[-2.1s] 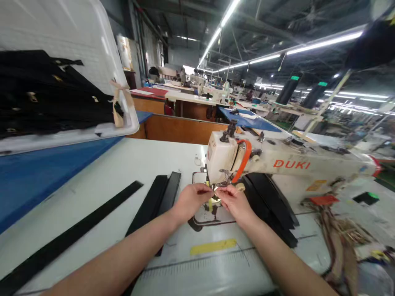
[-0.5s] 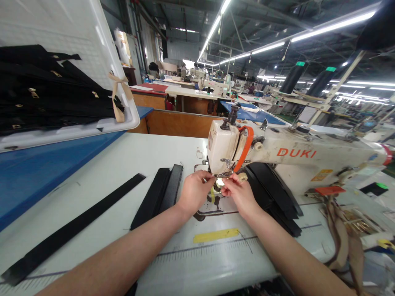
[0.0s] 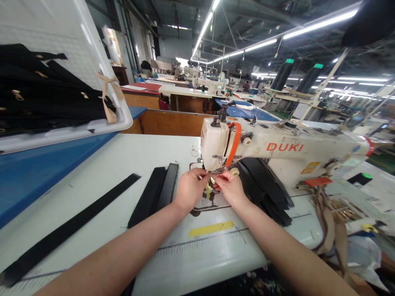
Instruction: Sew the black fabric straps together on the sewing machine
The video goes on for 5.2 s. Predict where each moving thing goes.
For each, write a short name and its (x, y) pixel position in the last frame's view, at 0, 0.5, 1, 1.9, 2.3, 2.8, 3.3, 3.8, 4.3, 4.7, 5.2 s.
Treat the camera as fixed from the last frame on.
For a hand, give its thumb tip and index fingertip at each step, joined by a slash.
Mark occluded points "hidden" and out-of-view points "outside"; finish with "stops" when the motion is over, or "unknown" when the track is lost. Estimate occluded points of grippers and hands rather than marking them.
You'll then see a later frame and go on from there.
thread snips: hidden hidden hidden hidden hidden (324, 188) (337, 216) (244, 243) (249, 238) (328, 215) hidden
left hand: (208, 175)/(210, 177) (209, 180)/(210, 182) (210, 180)/(207, 181) (234, 225)/(234, 233) (234, 217)/(225, 227) (235, 215)/(225, 223) (232, 216)/(228, 224) (230, 217)/(229, 227) (231, 219)/(230, 230) (226, 217)/(225, 225) (201, 189)/(203, 195)
right hand: (210, 175)/(213, 179) (220, 194)/(220, 195) (221, 187)/(218, 182) (251, 242)/(256, 252) (301, 223)/(301, 228) (335, 186)/(337, 181) (336, 221)/(327, 237) (252, 233)/(235, 257) (251, 223)/(246, 250) (327, 212)/(318, 222) (330, 194)/(329, 187)

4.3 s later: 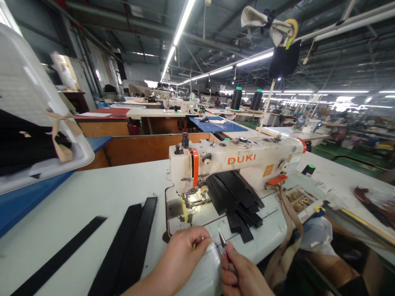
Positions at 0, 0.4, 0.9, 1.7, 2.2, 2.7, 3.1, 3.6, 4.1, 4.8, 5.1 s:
thread snips: (226, 252) (284, 209) hidden hidden hidden hidden hidden hidden hidden hidden hidden
left hand: (208, 239)/(208, 250) (203, 238)/(204, 246) (177, 216)/(180, 221) (180, 208)/(184, 212) stops
right hand: (225, 237)/(226, 266) (282, 207)/(280, 218) (284, 190)/(284, 184) (192, 199)/(193, 204) (191, 202)/(191, 205) (195, 204)/(197, 209) (195, 205)/(197, 207) (197, 206)/(198, 207) (196, 206)/(196, 209) (191, 203)/(194, 207) (188, 204)/(189, 206)

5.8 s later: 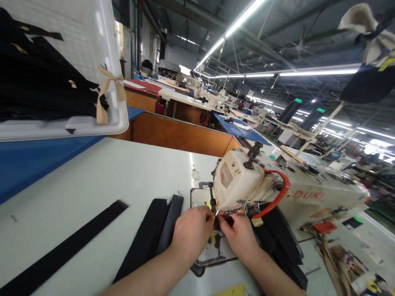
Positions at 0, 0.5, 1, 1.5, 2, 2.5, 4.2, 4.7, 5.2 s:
long black fabric strap: (60, 255) (60, 255) (60, 255) (60, 255) (60, 255) (60, 255) outside outside outside
left hand: (209, 217)/(211, 225) (202, 221)/(210, 220) (204, 218)/(209, 216) (190, 204)/(189, 203) outside outside unknown
right hand: (221, 214)/(218, 222) (237, 213)/(231, 209) (276, 217)/(273, 218) (271, 215)/(267, 218) (271, 259)/(259, 244) outside outside/(229, 290) outside/(193, 266) outside/(192, 273)

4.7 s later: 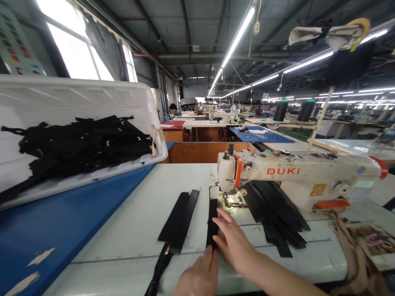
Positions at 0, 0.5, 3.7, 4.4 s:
black fabric zipper panel: (180, 220) (180, 220) (184, 269) (211, 251)
left hand: (202, 277)/(218, 254) (171, 239)/(163, 217) (191, 227)/(188, 226) (222, 215)/(218, 215)

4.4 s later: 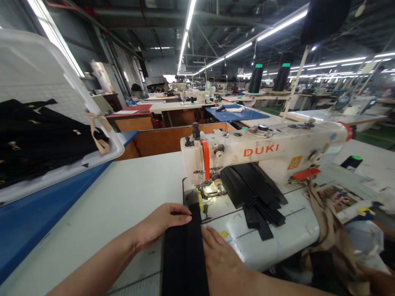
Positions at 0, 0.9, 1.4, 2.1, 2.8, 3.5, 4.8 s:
black fabric zipper panel: (185, 263) (185, 250) (187, 248) (188, 258) (189, 254) (199, 236) (201, 239)
left hand: (193, 219)/(191, 217) (192, 213)/(191, 213) (192, 212)/(191, 213) (191, 214)/(192, 213) (190, 213)/(189, 206) (191, 200)/(193, 196) (196, 245)/(208, 224)
right hand: (195, 263)/(182, 238) (201, 267)/(190, 249) (206, 276)/(197, 266) (199, 233)/(194, 224) (199, 234)/(194, 226) (204, 215)/(200, 209) (208, 211)/(202, 206)

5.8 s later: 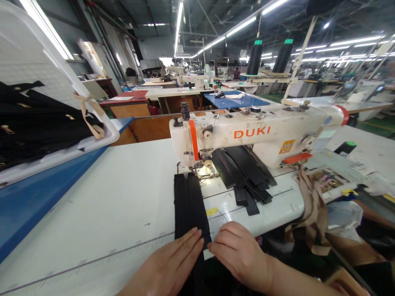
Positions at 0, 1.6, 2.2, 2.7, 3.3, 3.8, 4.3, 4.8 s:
left hand: (172, 264)/(207, 246) (177, 213)/(191, 202) (194, 188)/(197, 180) (192, 201)/(195, 189) (189, 203)/(192, 190) (189, 203)/(193, 190) (191, 201)/(195, 189) (187, 196)/(193, 189)
right hand: (215, 250)/(208, 250) (214, 250)/(204, 241) (205, 235)/(200, 230) unknown

